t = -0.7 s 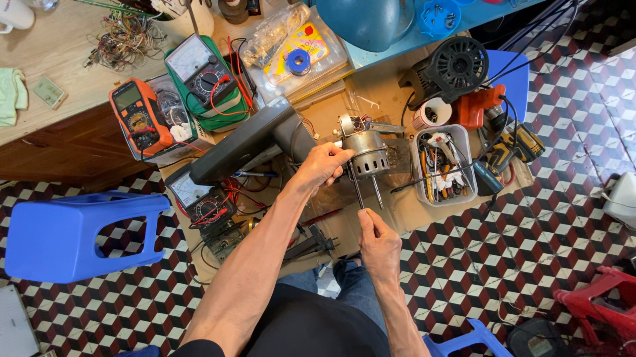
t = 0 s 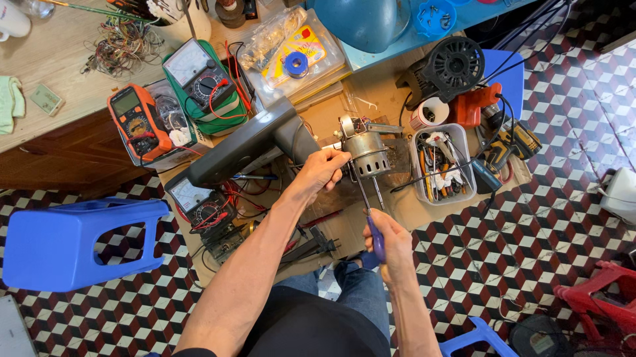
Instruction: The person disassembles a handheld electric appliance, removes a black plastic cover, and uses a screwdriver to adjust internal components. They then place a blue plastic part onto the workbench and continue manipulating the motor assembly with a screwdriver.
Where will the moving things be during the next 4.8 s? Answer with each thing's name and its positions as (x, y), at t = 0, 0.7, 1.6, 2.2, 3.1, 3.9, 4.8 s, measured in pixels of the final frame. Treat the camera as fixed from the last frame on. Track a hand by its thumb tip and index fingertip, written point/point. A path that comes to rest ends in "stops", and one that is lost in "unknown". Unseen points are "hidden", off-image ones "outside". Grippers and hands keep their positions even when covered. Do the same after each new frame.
purple-handled screwdriver: (371, 220) (370, 217) (371, 218) (370, 216) (367, 210) (366, 198) (364, 183)
right hand: (375, 213)/(366, 212) (365, 217)/(375, 206) (373, 209)/(356, 218) (380, 213)/(359, 212) (367, 215)/(357, 223) (362, 199)/(368, 197) (360, 186)/(373, 192)

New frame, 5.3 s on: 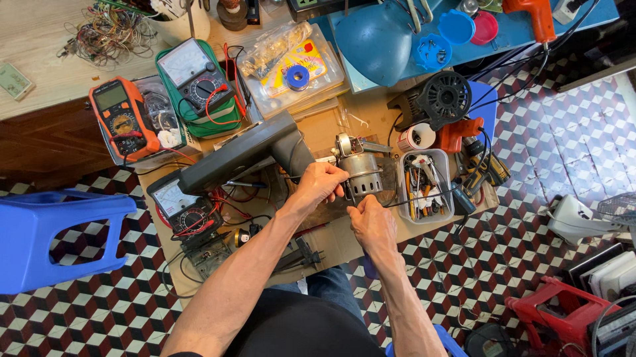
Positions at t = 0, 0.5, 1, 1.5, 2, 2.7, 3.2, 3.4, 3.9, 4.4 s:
purple-handled screwdriver: (362, 238) (360, 245) (360, 246) (356, 248) (356, 247) (356, 252) (355, 241) (353, 240) (353, 244) (361, 251)
left hand: (346, 174)/(344, 180) (346, 174)/(345, 181) (345, 174)/(345, 181) (345, 175)/(343, 182) (335, 173)/(334, 177) (342, 194)/(343, 183) (338, 196)/(341, 184) (334, 191)/(331, 178) (338, 185)/(338, 177) (334, 188)/(341, 179)
right hand: (350, 207)/(360, 214) (349, 207)/(353, 210) (350, 207)/(350, 216) (345, 209)/(353, 220) (346, 210)/(352, 217) (346, 211)/(354, 212) (351, 203)/(356, 177) (349, 203)/(351, 180) (350, 203)/(350, 187) (349, 220)/(345, 199)

